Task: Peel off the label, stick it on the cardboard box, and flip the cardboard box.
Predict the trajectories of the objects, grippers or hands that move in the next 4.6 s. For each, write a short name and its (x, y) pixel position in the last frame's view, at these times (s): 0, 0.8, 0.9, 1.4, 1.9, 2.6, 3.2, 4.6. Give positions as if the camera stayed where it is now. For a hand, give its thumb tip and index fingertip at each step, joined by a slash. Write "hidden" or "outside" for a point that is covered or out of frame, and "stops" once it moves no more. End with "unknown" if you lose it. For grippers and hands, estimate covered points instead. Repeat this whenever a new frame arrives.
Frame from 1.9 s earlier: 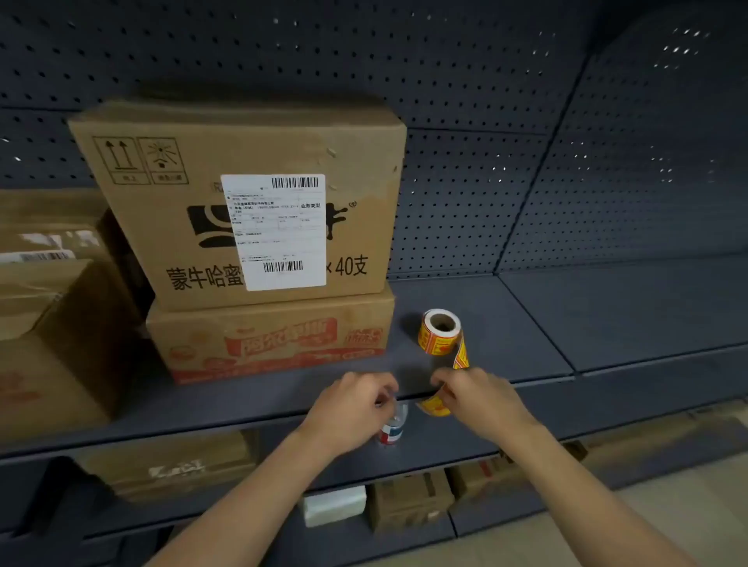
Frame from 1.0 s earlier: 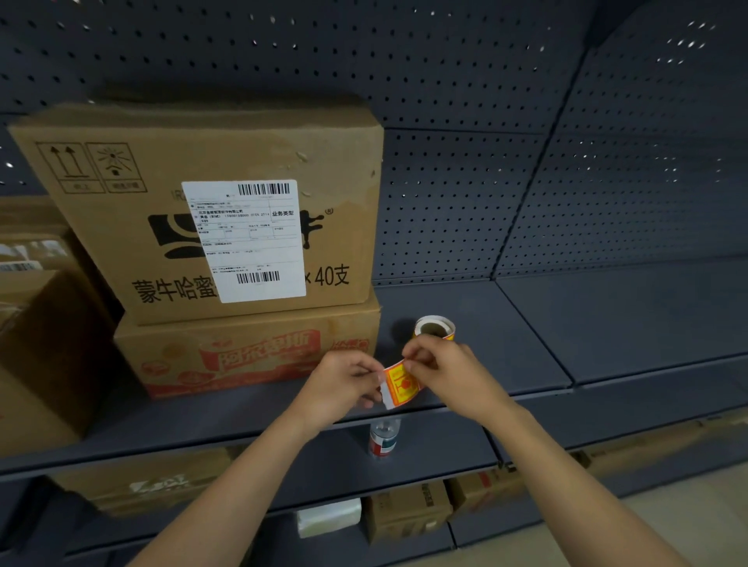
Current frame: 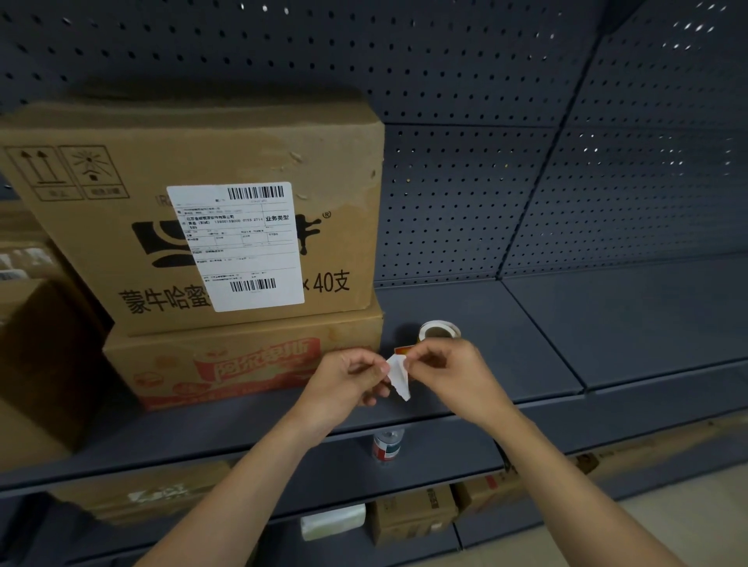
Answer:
roll of yellow fragile labels: (439, 333) (430, 347) stops
yellow and red fragile label: (404, 354) (401, 313) (383, 311) (350, 305) (342, 265) (346, 179) (339, 169) (340, 163)
left hand: (384, 369)/(390, 375) (364, 340)/(370, 353) (355, 319)/(366, 331) (330, 309)/(337, 308) (315, 264)/(319, 260) (284, 144)/(267, 126) (317, 156)/(292, 121) (324, 137)/(287, 131)
right hand: (407, 363)/(403, 367) (425, 311)/(423, 313) (408, 311)/(406, 311) (353, 330)/(352, 328) (377, 264)/(373, 257) (379, 171)/(374, 181) (369, 162)/(363, 168) (359, 141)/(362, 119)

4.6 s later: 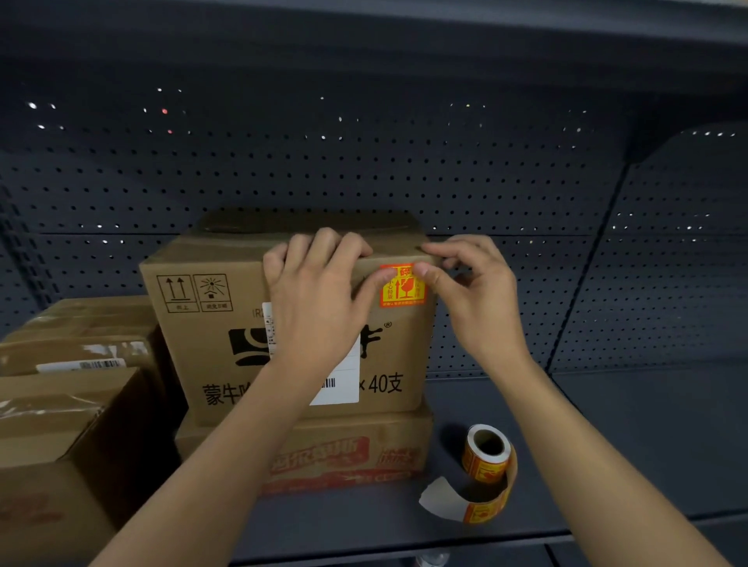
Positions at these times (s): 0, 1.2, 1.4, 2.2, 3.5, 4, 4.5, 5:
large brown cardboard box with black print: (292, 316) (292, 316) (292, 316) (292, 316) (286, 348) (278, 358) (293, 400) (254, 392)
left hand: (391, 264)/(359, 257) (390, 268)/(357, 263) (390, 287)/(356, 264) (276, 277)/(246, 216) (248, 320)/(176, 276) (289, 390)/(176, 317) (102, 379)/(213, 323) (73, 330)/(202, 323)
right hand: (419, 265)/(421, 246) (413, 279)/(422, 257) (409, 302)/(422, 253) (448, 238)/(435, 239) (445, 302)/(445, 279) (435, 265)/(408, 266) (414, 381)/(394, 339) (343, 446)/(384, 342)

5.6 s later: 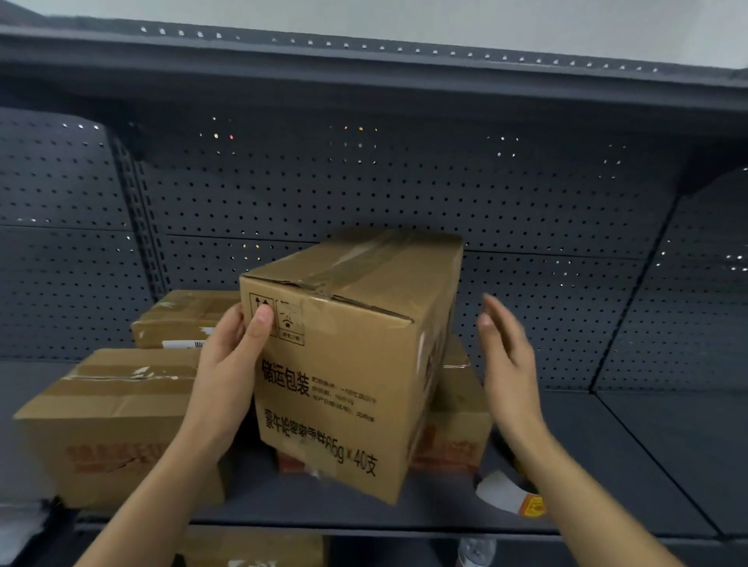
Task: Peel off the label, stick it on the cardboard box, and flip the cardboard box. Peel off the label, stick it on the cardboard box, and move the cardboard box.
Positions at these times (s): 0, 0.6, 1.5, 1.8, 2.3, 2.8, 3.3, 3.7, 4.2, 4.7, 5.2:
large brown cardboard box with black print: (356, 351) (354, 346) (398, 324) (392, 319) stops
roll of yellow fragile labels: (518, 470) (518, 470) (518, 470) (518, 470) (518, 470) (528, 465) (542, 455) (543, 453) stops
yellow and red fragile label: (533, 506) (533, 506) (533, 506) (533, 506) (533, 506) (533, 506) (532, 508) (531, 509) (513, 482) (519, 489) (522, 483)
left hand: (272, 309)/(288, 304) (318, 358)/(240, 295) (286, 268)/(331, 273) (314, 287)/(324, 276) (316, 327)/(304, 308) (377, 418)/(373, 425) (498, 488)/(503, 457) (510, 495)/(508, 504) (501, 485)/(505, 496) (500, 485)/(506, 497) (491, 483)/(499, 493)
right hand: (482, 313)/(481, 290) (465, 266)/(454, 270) (479, 323)/(512, 301) (471, 323)/(505, 303) (483, 334)/(505, 318) (534, 457)/(505, 459) (547, 496)/(529, 486) (533, 496)/(539, 488) (510, 490)/(508, 483) (528, 490)/(523, 493) (531, 485)/(529, 487)

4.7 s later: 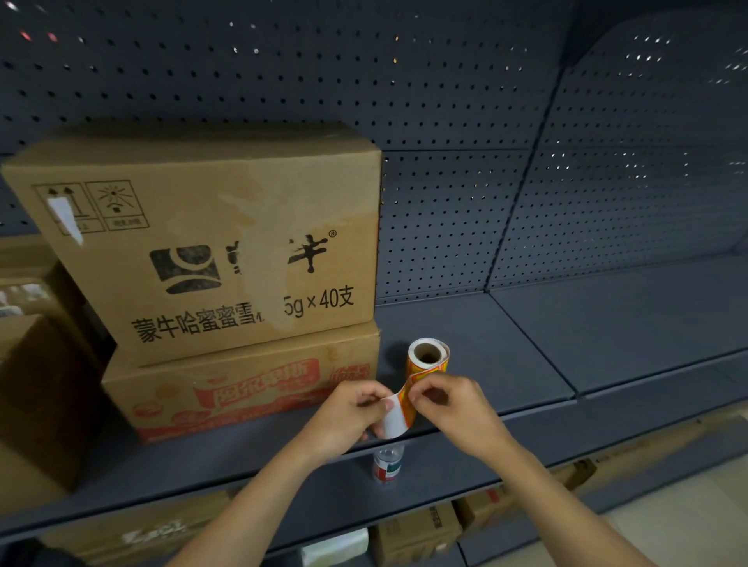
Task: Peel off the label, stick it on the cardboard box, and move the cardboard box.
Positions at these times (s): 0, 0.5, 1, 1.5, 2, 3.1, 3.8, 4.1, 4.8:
yellow and red fragile label: (408, 400) (410, 394) (425, 352) (351, 331) (340, 325) (367, 202) (350, 187) stops
left hand: (390, 400)/(396, 410) (382, 401)/(390, 408) (370, 395)/(374, 394) (339, 313)/(352, 329) (325, 327)/(332, 320) (318, 204)/(312, 179) (335, 176)/(308, 150) (330, 180)/(306, 150) (333, 162)/(304, 153)
right hand: (416, 399)/(410, 404) (419, 393)/(415, 398) (451, 346)/(447, 357) (364, 345)/(362, 341) (331, 349)/(336, 338) (391, 196)/(386, 208) (373, 181)/(369, 187) (370, 177)/(368, 181) (364, 167)/(365, 149)

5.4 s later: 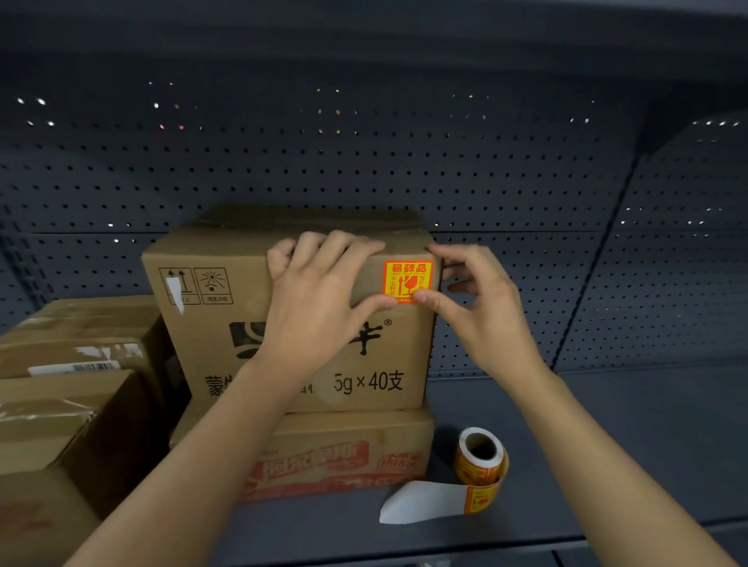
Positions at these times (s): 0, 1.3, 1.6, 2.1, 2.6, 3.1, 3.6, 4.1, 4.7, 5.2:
large brown cardboard box with black print: (296, 316) (296, 316) (301, 317) (304, 315) (349, 306) (515, 327) (642, 347) (640, 370) (603, 380) (595, 370)
left hand: (399, 298)/(373, 244) (311, 265)/(299, 223) (200, 313)/(130, 266) (229, 343)/(198, 312) (276, 360)/(235, 315) (432, 379)/(376, 319) (551, 380)/(491, 307) (563, 397)/(531, 360) (547, 404)/(515, 370) (543, 398)/(517, 371)
right hand: (416, 294)/(429, 247) (416, 306)/(454, 244) (405, 328)/(436, 287) (393, 344)/(404, 307) (445, 355)/(464, 309) (633, 399)/(663, 351) outside outside (717, 388)/(703, 377) (697, 378)/(688, 375)

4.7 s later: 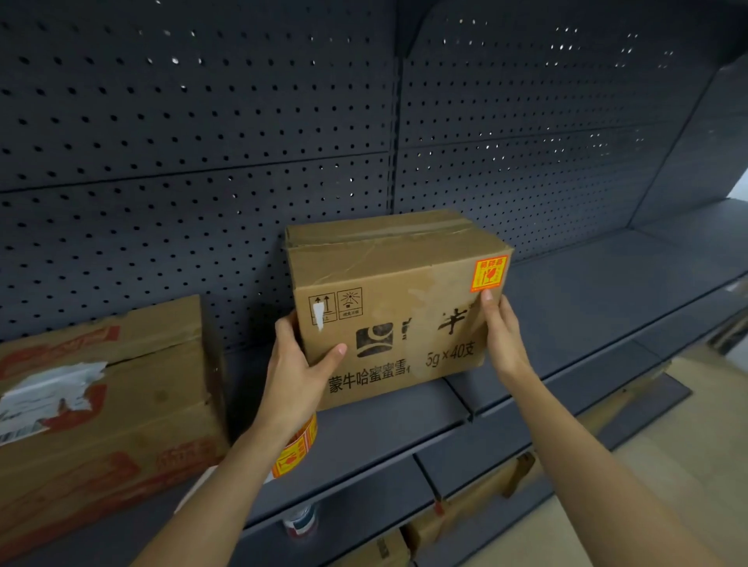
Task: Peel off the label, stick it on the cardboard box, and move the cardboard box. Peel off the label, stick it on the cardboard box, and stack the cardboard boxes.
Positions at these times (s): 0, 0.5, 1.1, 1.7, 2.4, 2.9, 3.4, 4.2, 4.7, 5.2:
roll of yellow fragile labels: (300, 435) (300, 435) (300, 435) (300, 435) (262, 406) (234, 422) (210, 440) (169, 465) (54, 535) (54, 535)
yellow and red fragile label: (290, 457) (290, 457) (290, 457) (290, 457) (251, 472) (222, 483) (209, 489) (255, 466) (231, 427) (191, 461)
left hand: (342, 344)/(309, 317) (341, 339)/(313, 318) (293, 314)/(283, 298) (120, 393)/(133, 393) (166, 475)/(179, 451) (163, 508)/(178, 508) (167, 508)/(191, 500) (158, 507)/(181, 497) (170, 493)/(174, 494) (151, 455)/(161, 449)
right hand: (485, 290)/(481, 281) (474, 285)/(476, 282) (455, 283)/(477, 259) (230, 382)/(221, 379) (226, 472)/(215, 471) (200, 483)/(202, 477) (181, 498)/(189, 502) (252, 458)/(246, 477) (234, 430)/(229, 435) (178, 480)/(181, 476)

